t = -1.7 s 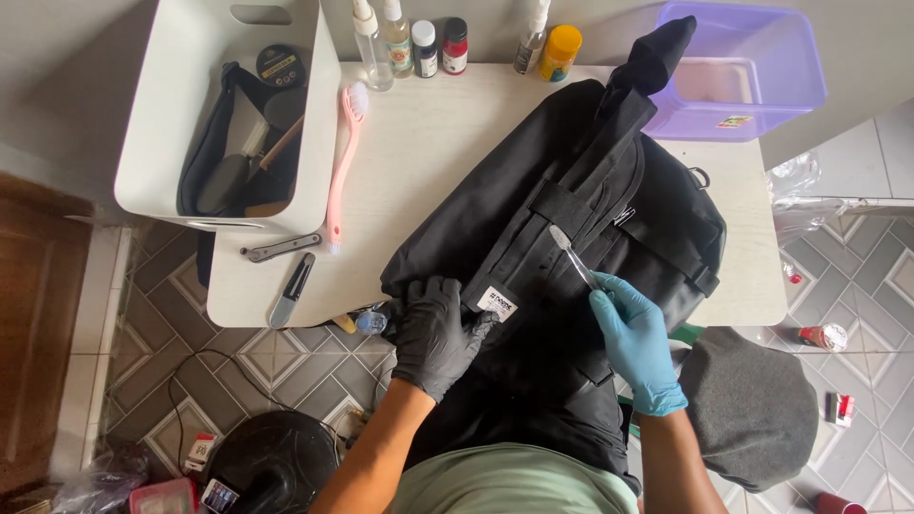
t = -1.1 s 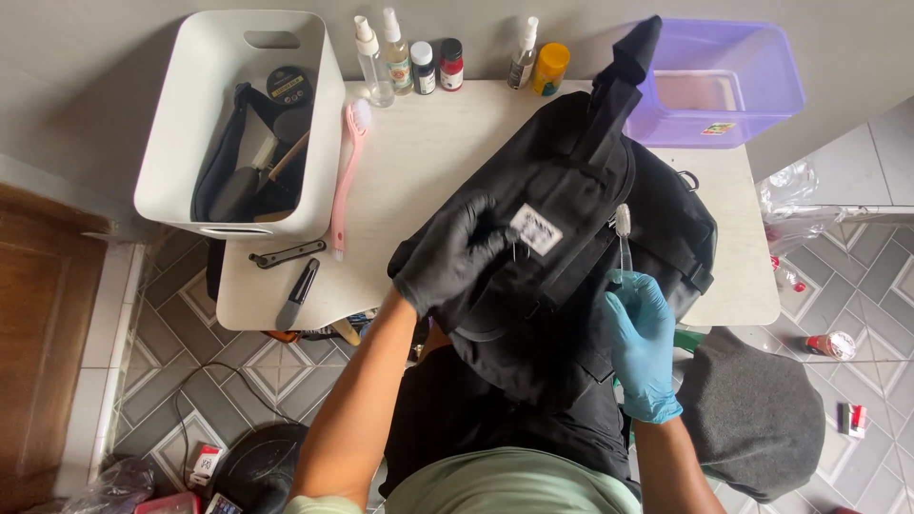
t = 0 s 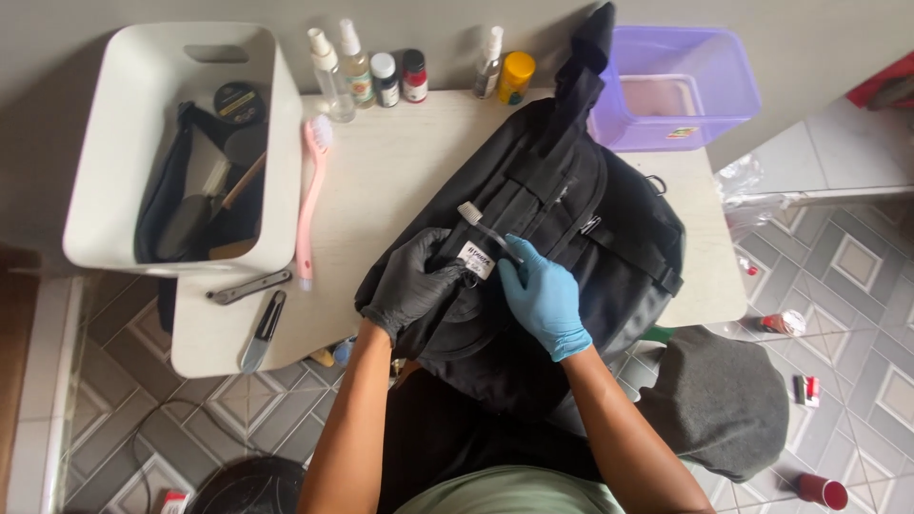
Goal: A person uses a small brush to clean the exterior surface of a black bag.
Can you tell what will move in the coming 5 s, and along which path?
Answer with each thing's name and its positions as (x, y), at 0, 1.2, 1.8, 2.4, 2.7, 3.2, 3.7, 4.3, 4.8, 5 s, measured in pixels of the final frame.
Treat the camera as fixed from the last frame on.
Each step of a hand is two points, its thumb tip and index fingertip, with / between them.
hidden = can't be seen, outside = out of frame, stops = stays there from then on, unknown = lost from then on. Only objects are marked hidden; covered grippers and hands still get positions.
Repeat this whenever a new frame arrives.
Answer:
black bag: (536, 250) (549, 241) (554, 245) (553, 243) (554, 237) (544, 246) stops
clear-handled toothbrush: (501, 241) (687, 60) (489, 287) (481, 309) (491, 304) (472, 341) (470, 336) (447, 346) (479, 296) (499, 283)
left hand: (466, 267)/(462, 242) (455, 248)/(471, 234) (448, 223)/(465, 231) (430, 221)/(461, 227) (426, 212)/(461, 220) (435, 222)/(465, 229) (424, 206)/(465, 234) (424, 213)/(465, 236) (425, 205)/(460, 211) (426, 213)/(460, 219)
right hand: (501, 269)/(506, 242) (724, 66)/(719, 62) (503, 315)/(488, 296) (499, 338)/(480, 316) (508, 335)/(493, 310) (487, 361)/(469, 346) (489, 362)/(469, 336) (468, 367)/(447, 347) (493, 334)/(484, 312) (516, 309)/(503, 282)

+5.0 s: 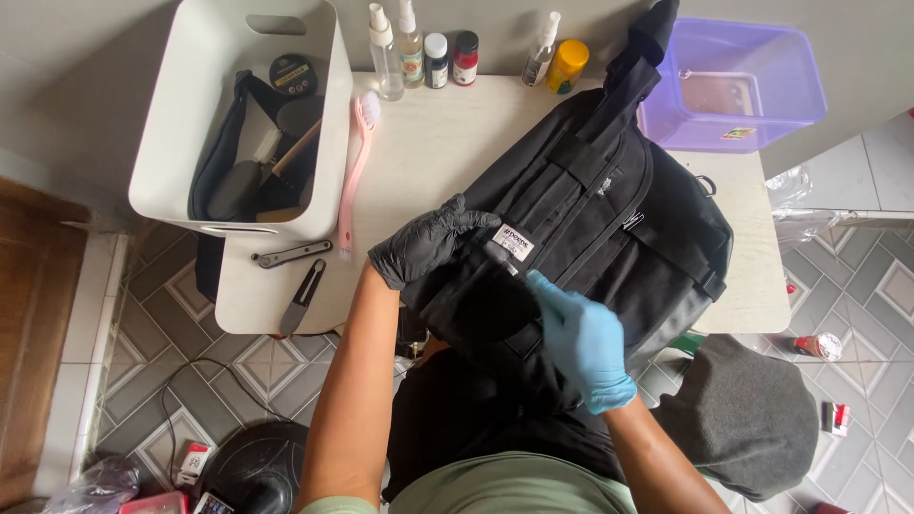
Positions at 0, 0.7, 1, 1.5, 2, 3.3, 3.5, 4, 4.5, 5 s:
clear-handled toothbrush: (528, 278) (493, 328) (487, 334) (506, 307) (525, 280) (477, 331) (502, 302) (520, 277) (530, 297) (568, 248)
left hand: (461, 205)/(493, 213) (456, 207)/(494, 229) (458, 203)/(495, 228) (457, 203)/(495, 226) (456, 206)/(495, 226) (455, 204)/(496, 228) (449, 200)/(482, 213) (456, 201)/(497, 222) (482, 257)/(477, 201) (465, 226)/(477, 213)
right hand: (543, 305)/(533, 277) (512, 355)/(490, 331) (510, 356)/(487, 330) (524, 333)/(502, 302) (539, 309)/(526, 279) (504, 353)/(479, 330) (520, 330)/(496, 301) (537, 309)/(523, 280) (563, 322)/(551, 302) (587, 265)/(601, 253)

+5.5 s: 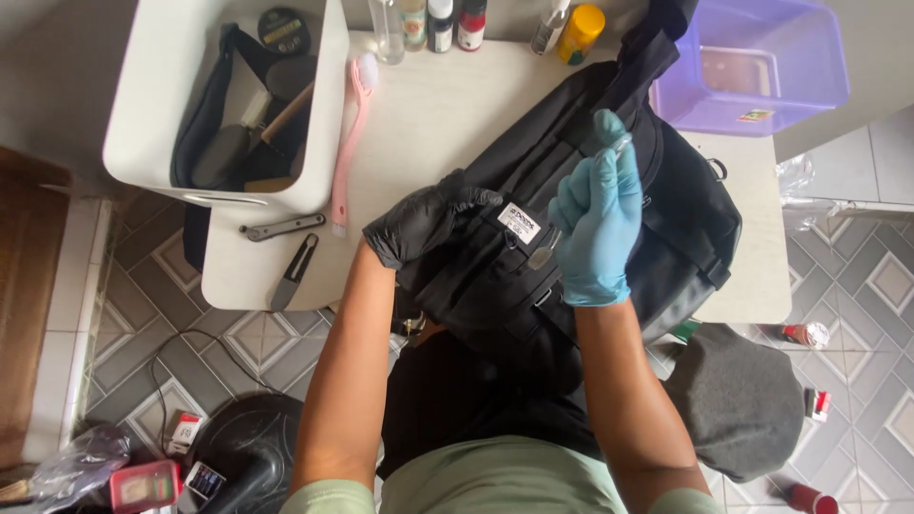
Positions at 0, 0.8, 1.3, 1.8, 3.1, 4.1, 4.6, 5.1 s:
black bag: (583, 221) (583, 227) (587, 225) (581, 214) (589, 216) (593, 237) (576, 243) (572, 239)
clear-handled toothbrush: (576, 214) (528, 234) (510, 285) (491, 286) (536, 260) (493, 314) (584, 230) (609, 187)
left hand: (461, 174)/(495, 201) (461, 181)/(502, 200) (473, 212)/(503, 209) (467, 175)/(495, 194) (468, 180)/(502, 201) (468, 183)/(504, 204) (465, 181)/(499, 200) (460, 179)/(489, 194)
right hand: (612, 151)/(597, 121) (551, 206)/(564, 206) (535, 316)/(510, 282) (506, 317)/(487, 295) (551, 292)/(534, 257) (514, 334)/(488, 313) (587, 248)/(575, 223) (613, 209)/(603, 181)

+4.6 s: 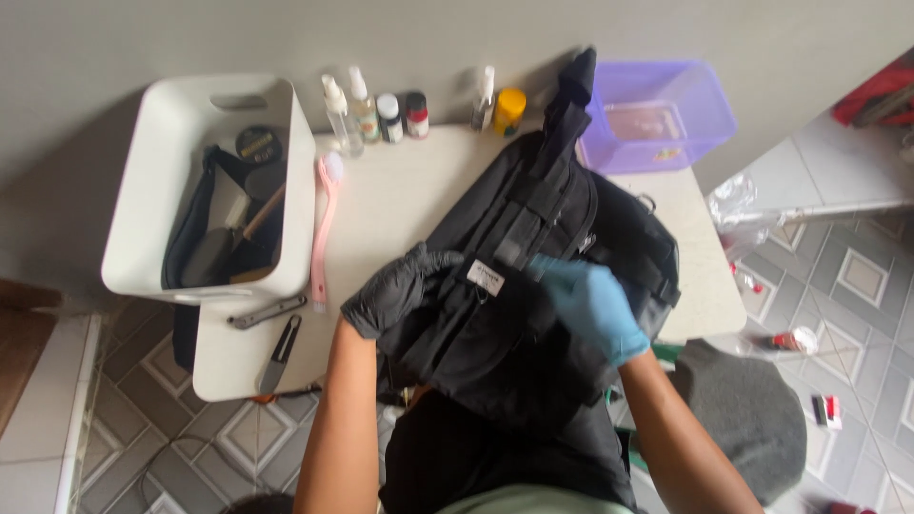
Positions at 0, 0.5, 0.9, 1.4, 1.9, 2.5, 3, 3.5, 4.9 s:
clear-handled toothbrush: (540, 266) (554, 226) (517, 268) (533, 257) (562, 234) (575, 247) (532, 294) (518, 317) (642, 132)
left hand: (429, 240)/(462, 251) (425, 238)/(454, 248) (429, 249)/(461, 256) (444, 260)/(467, 264) (437, 256)/(464, 272) (439, 257)/(461, 275) (445, 272)/(466, 273) (436, 269)/(463, 274) (436, 267)/(460, 273)
right hand: (545, 282)/(531, 261) (561, 244)/(548, 221) (534, 270)/(521, 252) (545, 268)/(531, 252) (561, 258)/(552, 241) (572, 272)/(564, 251) (543, 312)/(530, 289) (539, 332)/(524, 309) (650, 124)/(652, 117)

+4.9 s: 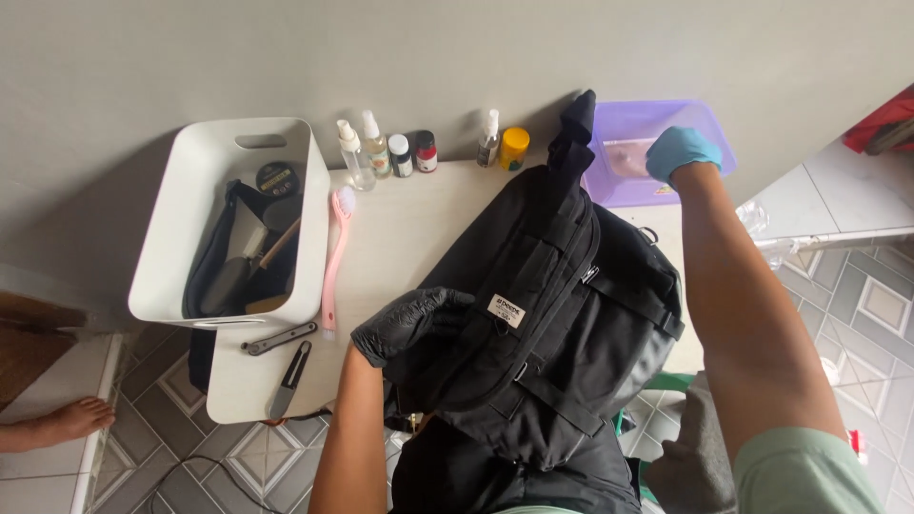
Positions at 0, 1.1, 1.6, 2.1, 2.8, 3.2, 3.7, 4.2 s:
black bag: (543, 311) (537, 300) (540, 301) (536, 294) stops
clear-handled toothbrush: (646, 161) (548, 301) (538, 317) (530, 342) (557, 318) (549, 305) (539, 303) (506, 326)
left hand: (441, 293)/(465, 299) (443, 308)/(468, 302) (473, 338)/(475, 307) (484, 325)/(478, 301) (477, 327)/(474, 295) stops
right hand: (654, 154)/(656, 148) (549, 333)/(540, 310) (548, 341)/(536, 318) (550, 359)/(536, 332) (560, 347)/(548, 323) (556, 335)/(545, 309) (547, 329)/(534, 310) (532, 337)/(513, 319)

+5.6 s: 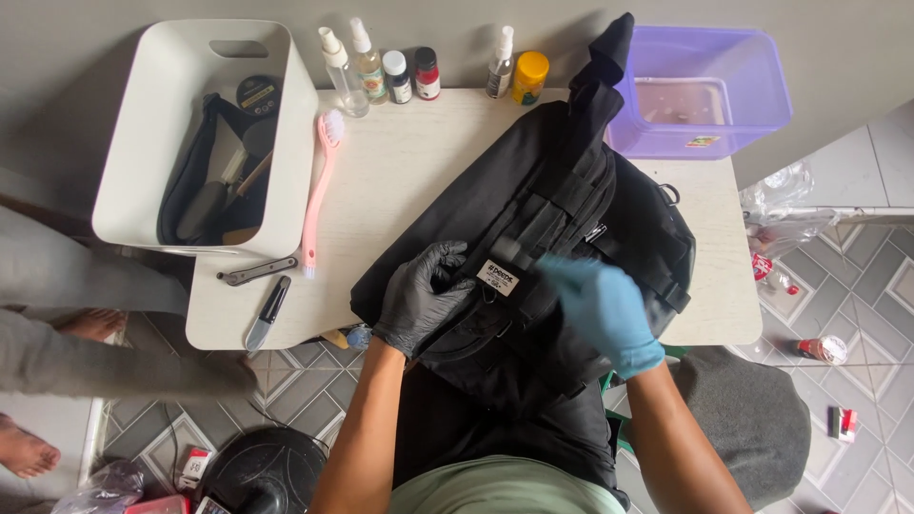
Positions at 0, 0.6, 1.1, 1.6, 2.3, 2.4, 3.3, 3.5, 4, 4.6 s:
clear-handled toothbrush: (540, 264) (544, 261) (566, 237) (534, 274) (562, 245) (518, 286) (516, 283) (555, 246) (563, 247) (577, 237)
right hand: (551, 278)/(542, 258) (556, 272)/(551, 259) (562, 262)/(555, 246) (549, 286)/(537, 264) (564, 273)/(557, 251) (543, 293)/(531, 273) (539, 289)/(529, 269) (557, 273)/(549, 250) (564, 279)/(554, 259) (573, 273)/(565, 250)

